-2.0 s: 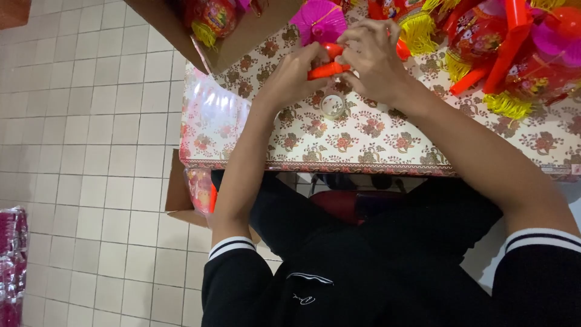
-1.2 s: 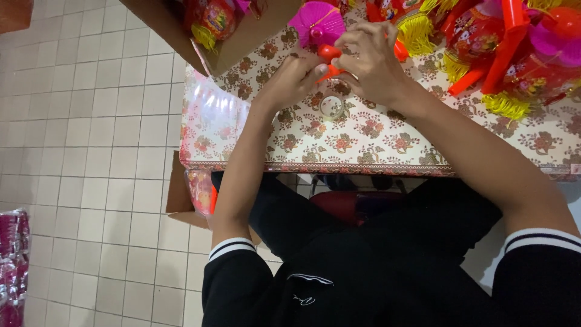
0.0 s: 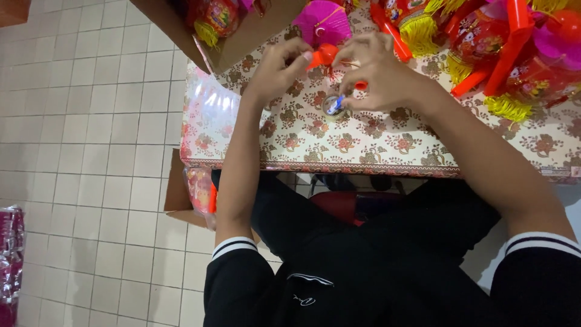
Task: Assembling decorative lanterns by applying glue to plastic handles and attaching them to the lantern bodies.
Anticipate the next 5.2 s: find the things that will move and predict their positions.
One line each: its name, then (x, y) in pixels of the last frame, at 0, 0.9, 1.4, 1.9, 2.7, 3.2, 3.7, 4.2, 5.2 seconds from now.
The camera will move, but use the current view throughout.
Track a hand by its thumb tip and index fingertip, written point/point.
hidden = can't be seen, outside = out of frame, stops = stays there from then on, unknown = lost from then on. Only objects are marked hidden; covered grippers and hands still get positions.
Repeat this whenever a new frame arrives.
red plastic lantern handle: (313, 60) (314, 53) (317, 47) (299, 31) (310, 45) (318, 58) (330, 68) (333, 68) (331, 58)
blue and white battery: hidden hidden hidden (351, 81) (334, 102) stops
left hand: (311, 56)/(315, 62) (334, 68)/(333, 60) (331, 59)/(339, 51) (295, 37)/(298, 30) (312, 44)/(313, 45) (322, 55)/(323, 56) (333, 75)/(335, 64) (333, 76)/(331, 61) (327, 68)/(322, 57)
right hand: (345, 105)/(343, 96) (337, 73)/(341, 57) (340, 71)/(343, 57) (341, 73)/(337, 69) (344, 92)/(322, 91) (366, 90)/(350, 77) (345, 77)/(347, 57) (348, 75)/(347, 58) (347, 62)/(348, 48)

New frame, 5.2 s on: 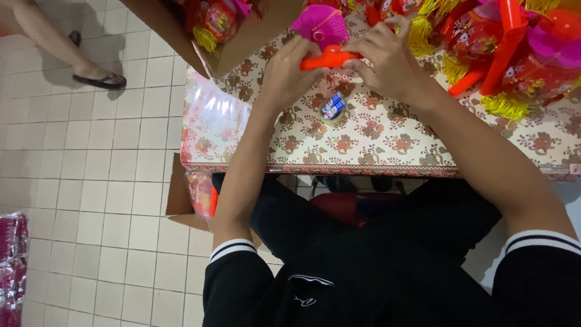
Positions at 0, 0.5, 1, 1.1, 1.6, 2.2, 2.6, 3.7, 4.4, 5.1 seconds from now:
red lantern with pink top and yellow tassel: (320, 24) (320, 24) (320, 24) (320, 24) (320, 24) (332, 17) (343, 22) (317, 30) (325, 31) (309, 20)
red plastic lantern handle: (327, 61) (326, 62) (331, 62) (333, 62) (334, 60) (337, 44) (277, 27) (272, 34) (275, 34) (262, 31)
left hand: (324, 71)/(319, 60) (329, 74)/(315, 59) (322, 61)/(327, 50) (324, 61)/(322, 73) (336, 66)/(328, 52) (319, 58)/(322, 54) (301, 45)/(279, 13) (301, 50)/(290, 32) (314, 55)/(295, 33) (296, 43)/(284, 36)
right hand: (344, 65)/(344, 50) (344, 64)/(342, 49) (342, 67)/(342, 50) (342, 67)/(340, 50) (352, 46)/(350, 53) (375, 44)/(358, 32) (341, 75)/(357, 3) (336, 62)/(348, 48) (357, 36)/(363, 18) (344, 56)/(348, 53)

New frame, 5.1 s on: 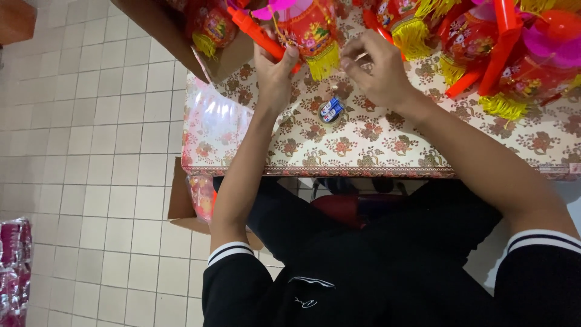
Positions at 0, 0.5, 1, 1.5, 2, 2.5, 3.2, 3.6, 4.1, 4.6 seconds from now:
red lantern with pink top and yellow tassel: (307, 25) (317, 34) (296, 30) (318, 32) (295, 23) (318, 30) (312, 35) (312, 36) (314, 37) (308, 44)
red plastic lantern handle: (261, 36) (275, 39) (261, 40) (274, 40) (261, 40) (272, 38) (270, 38) (267, 38) (266, 36) (260, 31)
left hand: (295, 48)/(283, 41) (295, 58)/(292, 28) (281, 50)/(277, 28) (312, 64)/(296, 34) (281, 50)/(276, 37) (310, 62)/(302, 41) (292, 58)/(289, 19) (300, 59)/(295, 30) (302, 58)/(292, 36) (285, 56)/(282, 26)
right hand: (343, 59)/(346, 57) (339, 66)/(349, 48) (334, 78)/(334, 68) (341, 64)/(346, 45) (337, 73)/(342, 82) (336, 76)/(339, 72) (339, 72)/(333, 76) (350, 45)/(351, 22) (354, 45)/(357, 47) (350, 63)/(350, 69)

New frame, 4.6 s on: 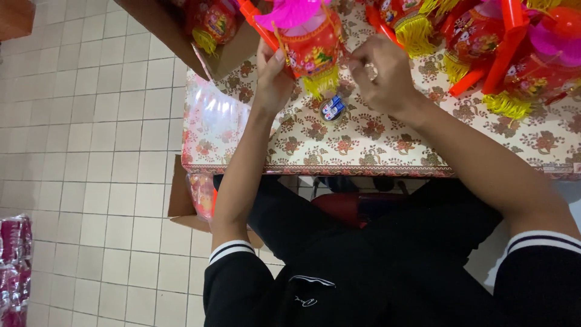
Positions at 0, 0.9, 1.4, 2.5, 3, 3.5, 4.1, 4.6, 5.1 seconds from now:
red lantern with pink top and yellow tassel: (310, 41) (328, 66) (307, 33) (333, 38) (336, 43) (327, 34) (337, 46) stops
red plastic lantern handle: (261, 27) (281, 34) (258, 32) (291, 43) (292, 42) (278, 33) (289, 36) stops
left hand: (286, 53)/(283, 22) (302, 75)/(310, 35) (289, 59)/(278, 17) (342, 72)/(308, 25) (343, 70)/(309, 25) (324, 51)/(296, 25) (331, 56)/(309, 45) (329, 53)/(307, 47) (318, 50)/(305, 50)
right hand: (352, 60)/(352, 66) (351, 47)/(340, 33) (352, 39)/(347, 51) (357, 46)/(363, 41) (363, 39)/(365, 34) (374, 38)/(359, 51) (365, 30)/(367, 37) (367, 31)/(367, 38) (370, 37)/(363, 29)

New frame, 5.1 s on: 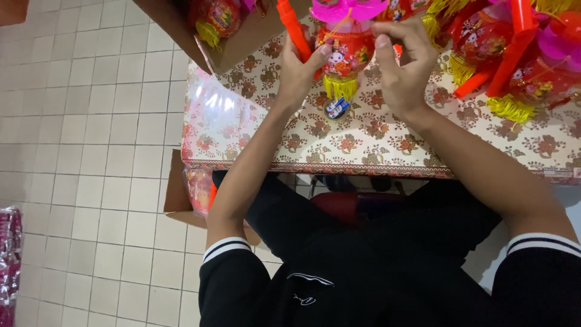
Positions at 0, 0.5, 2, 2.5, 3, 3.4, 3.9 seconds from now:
red lantern with pink top and yellow tassel: (345, 45) (345, 51) (338, 37) (345, 30) (369, 12) (364, 19) outside
red plastic lantern handle: (296, 33) (302, 33) (294, 32) (282, 30) (299, 29) (291, 27) outside
left hand: (328, 47)/(313, 47) (341, 56)/(320, 44) (333, 58)/(305, 20) (315, 43)/(298, 18) (334, 54)/(319, 39) (291, 31)/(307, 18) outside
right hand: (381, 35)/(375, 26) (371, 34)/(358, 30) (350, 60)/(365, 20) (371, 42)/(382, 1) (392, 22)/outside (388, 32)/outside (508, 20)/outside

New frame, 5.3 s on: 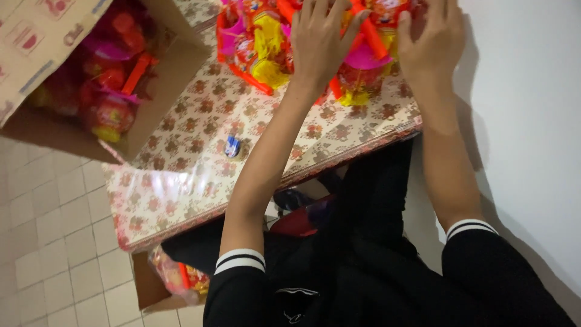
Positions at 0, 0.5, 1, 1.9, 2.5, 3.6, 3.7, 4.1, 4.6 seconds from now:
red lantern with pink top and yellow tassel: (111, 114) (111, 114) (116, 88) (96, 137) (105, 181) (159, 152) stops
red plastic lantern handle: (137, 74) (141, 70) (145, 67) (176, 92) (197, 108) (242, 104) (239, 106) (237, 103) (231, 103)
left hand: (368, 12)/outside (242, 54)/(235, 54) (171, 92)/(130, 76) (97, 131)/(92, 119) (99, 187)/(93, 167) (251, 114)/(242, 103) (245, 114)/(240, 108) stops
right hand: (405, 9)/outside (272, 63)/(278, 48) (188, 90)/(167, 60) (165, 126)/(148, 98) (217, 120)/(224, 108) (262, 111)/(259, 102) (261, 114)/(259, 104) (261, 104)/(263, 96) (253, 110)/(246, 93)

